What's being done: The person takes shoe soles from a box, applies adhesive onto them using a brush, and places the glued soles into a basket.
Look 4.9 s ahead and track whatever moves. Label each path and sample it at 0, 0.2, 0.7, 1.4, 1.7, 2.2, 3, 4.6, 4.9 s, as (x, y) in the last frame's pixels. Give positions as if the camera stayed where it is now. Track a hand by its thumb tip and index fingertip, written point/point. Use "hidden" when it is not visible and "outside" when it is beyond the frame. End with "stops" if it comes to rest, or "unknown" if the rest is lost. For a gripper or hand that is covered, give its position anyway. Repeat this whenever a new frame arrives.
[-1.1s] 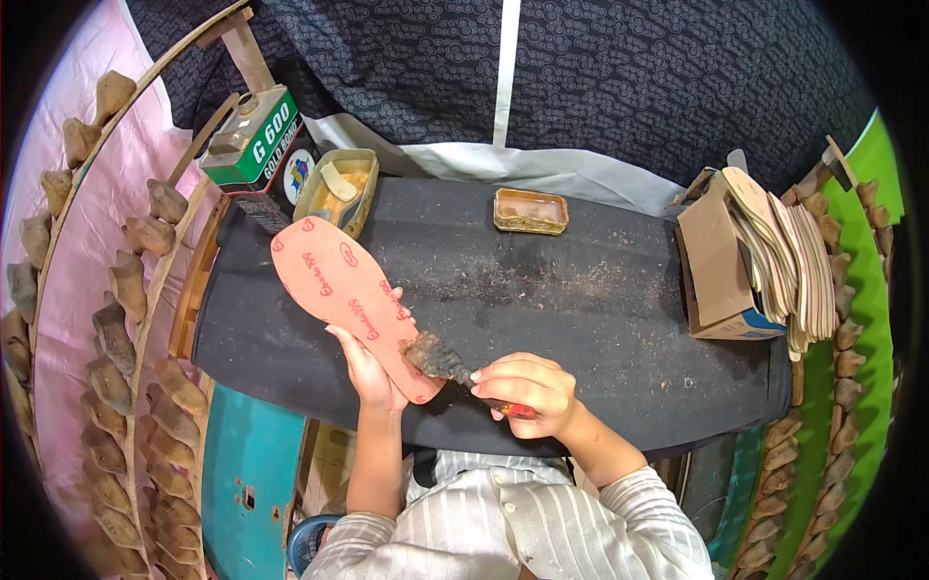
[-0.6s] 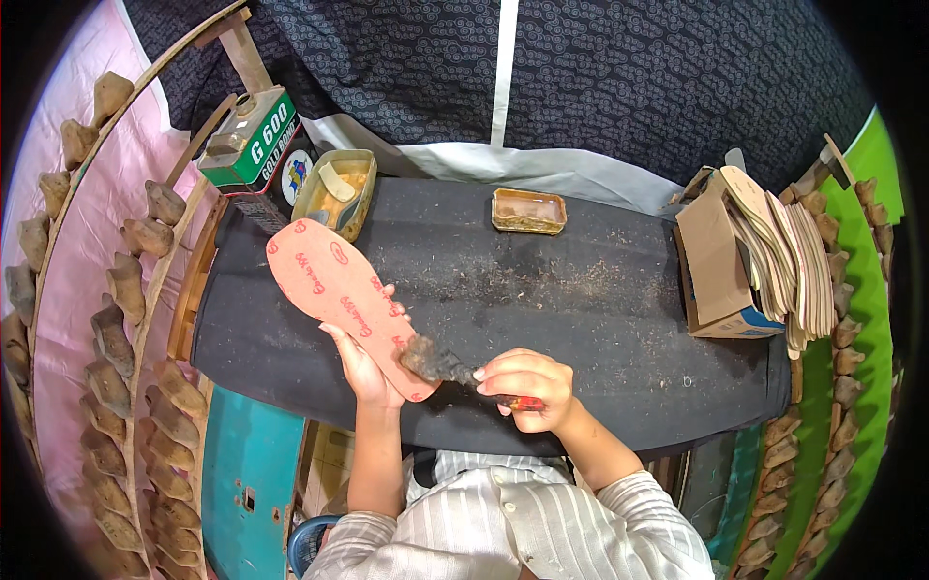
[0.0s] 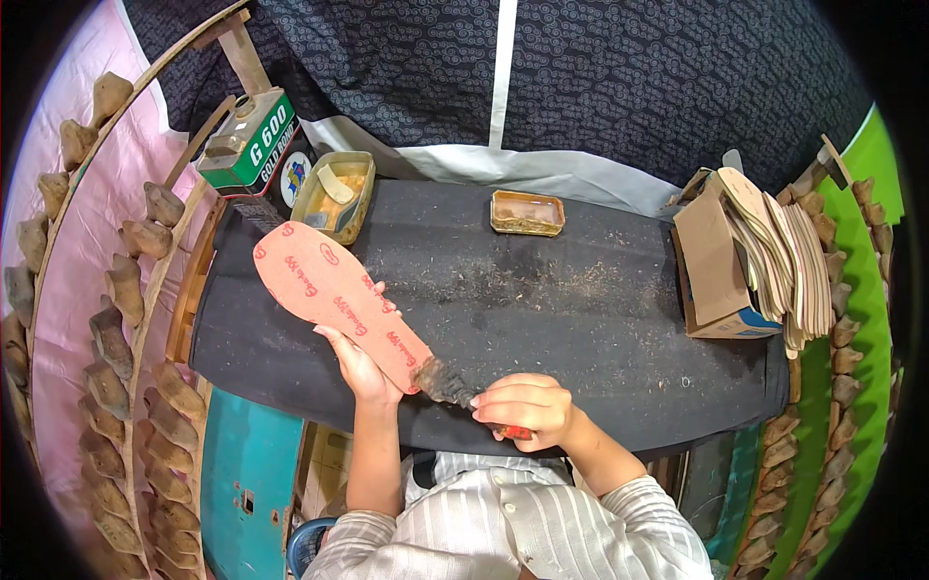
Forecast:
pink shoe sole with red print: (340, 306) (336, 308) (339, 308) (345, 308) (342, 308) (345, 308) (397, 309) (369, 321) (379, 323)
glue brush with red handle: (473, 399) (481, 373) (471, 398) (492, 368) (489, 372) (480, 393) (475, 344) (540, 215) (545, 219)
left hand: (313, 328)/(352, 282) (310, 330)/(347, 283) (310, 329)/(347, 283) (316, 326)/(351, 284) (315, 326)/(351, 283) (315, 327)/(353, 283) (352, 324)/(402, 293) (333, 332)/(382, 299) (341, 335)/(392, 301)
right hand: (496, 417)/(485, 407) (502, 397)/(490, 385) (499, 409)/(486, 400) (517, 382)/(508, 371) (514, 395)/(499, 381) (507, 405)/(495, 393) (494, 380)/(496, 361) (552, 221)/(553, 214) (560, 227)/(565, 217)

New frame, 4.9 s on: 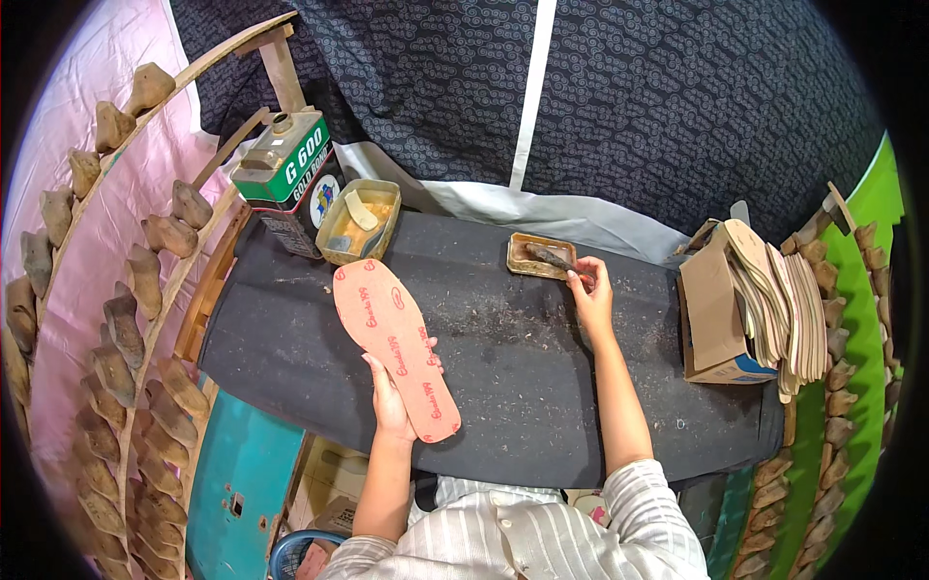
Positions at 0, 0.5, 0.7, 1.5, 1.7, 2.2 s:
pink shoe sole with red print: (396, 348) (407, 355) (419, 356) (442, 427) (434, 463) outside
left hand: (359, 355)/(410, 328) (368, 359)/(423, 337) (378, 361)/(436, 345) (435, 478)/(427, 450) (441, 523)/(429, 501) outside
right hand: (572, 271)/(577, 262) (585, 277)/(594, 265) (576, 282)/(586, 268) (463, 381)/(451, 376) (446, 422)/(434, 416) (378, 572)/(371, 566)

